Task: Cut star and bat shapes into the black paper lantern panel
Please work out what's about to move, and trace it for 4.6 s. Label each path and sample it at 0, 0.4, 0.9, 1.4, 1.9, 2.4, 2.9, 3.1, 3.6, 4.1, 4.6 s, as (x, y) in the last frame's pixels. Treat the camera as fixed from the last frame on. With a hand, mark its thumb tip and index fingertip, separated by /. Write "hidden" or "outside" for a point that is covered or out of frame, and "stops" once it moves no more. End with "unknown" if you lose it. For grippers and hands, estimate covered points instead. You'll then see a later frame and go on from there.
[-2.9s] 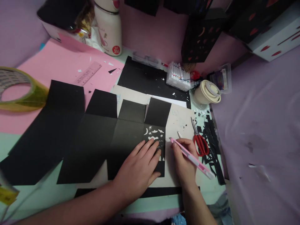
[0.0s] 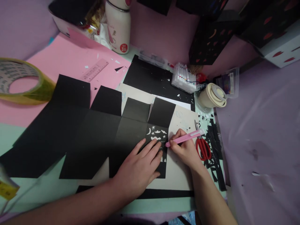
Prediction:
pink craft knife: (185, 138) (185, 139) (184, 139) (185, 139) (194, 149) (190, 150) (189, 151) (188, 158) stops
right hand: (168, 141)/(175, 142) (169, 142)/(175, 143) (168, 141)/(175, 142) (171, 141)/(177, 143) (175, 146)/(175, 146) (171, 146)/(171, 147) (171, 147)/(170, 147) (170, 150)/(168, 148) stops

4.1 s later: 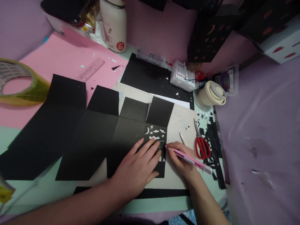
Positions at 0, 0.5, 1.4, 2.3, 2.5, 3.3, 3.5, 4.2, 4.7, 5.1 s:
pink craft knife: (188, 159) (188, 157) (188, 157) (190, 152) (189, 151) stops
right hand: (170, 150)/(167, 148) (169, 149)/(167, 147) (169, 149)/(166, 147) (171, 148)/(175, 150) stops

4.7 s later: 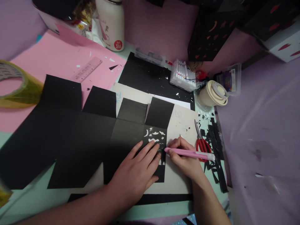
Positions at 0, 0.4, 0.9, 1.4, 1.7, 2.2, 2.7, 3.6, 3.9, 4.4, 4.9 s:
pink craft knife: (189, 153) (190, 153) (190, 152) (190, 154) (190, 153) (190, 154) (191, 153) (186, 172) (186, 171) stops

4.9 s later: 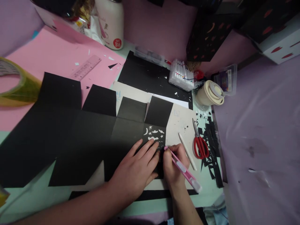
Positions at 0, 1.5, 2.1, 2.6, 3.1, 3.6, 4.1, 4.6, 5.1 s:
pink craft knife: (182, 168) (183, 168) (182, 169) (191, 169) (187, 168) stops
right hand: (168, 148)/(168, 153) (168, 149)/(168, 154) (168, 150)/(168, 155) (175, 149)/(175, 154) (170, 151)/(170, 154) (169, 151)/(169, 154) (169, 151)/(169, 153) (167, 153)/(167, 152) (168, 154)/(167, 154)

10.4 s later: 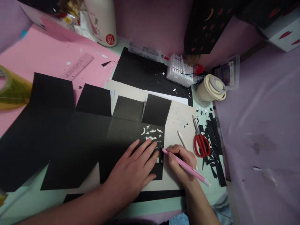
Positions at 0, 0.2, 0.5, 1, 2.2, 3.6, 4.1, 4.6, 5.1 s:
pink craft knife: (186, 166) (186, 166) (187, 167) (186, 167) (189, 165) (184, 169) (184, 171) (189, 172) (181, 176)
right hand: (169, 154)/(168, 156) (169, 154)/(168, 156) (170, 153)/(169, 158) (169, 153)/(168, 157) (171, 150)/(170, 150) (168, 152)/(166, 154) (169, 153)/(166, 156) (172, 154)/(169, 155) (166, 154)/(165, 154)

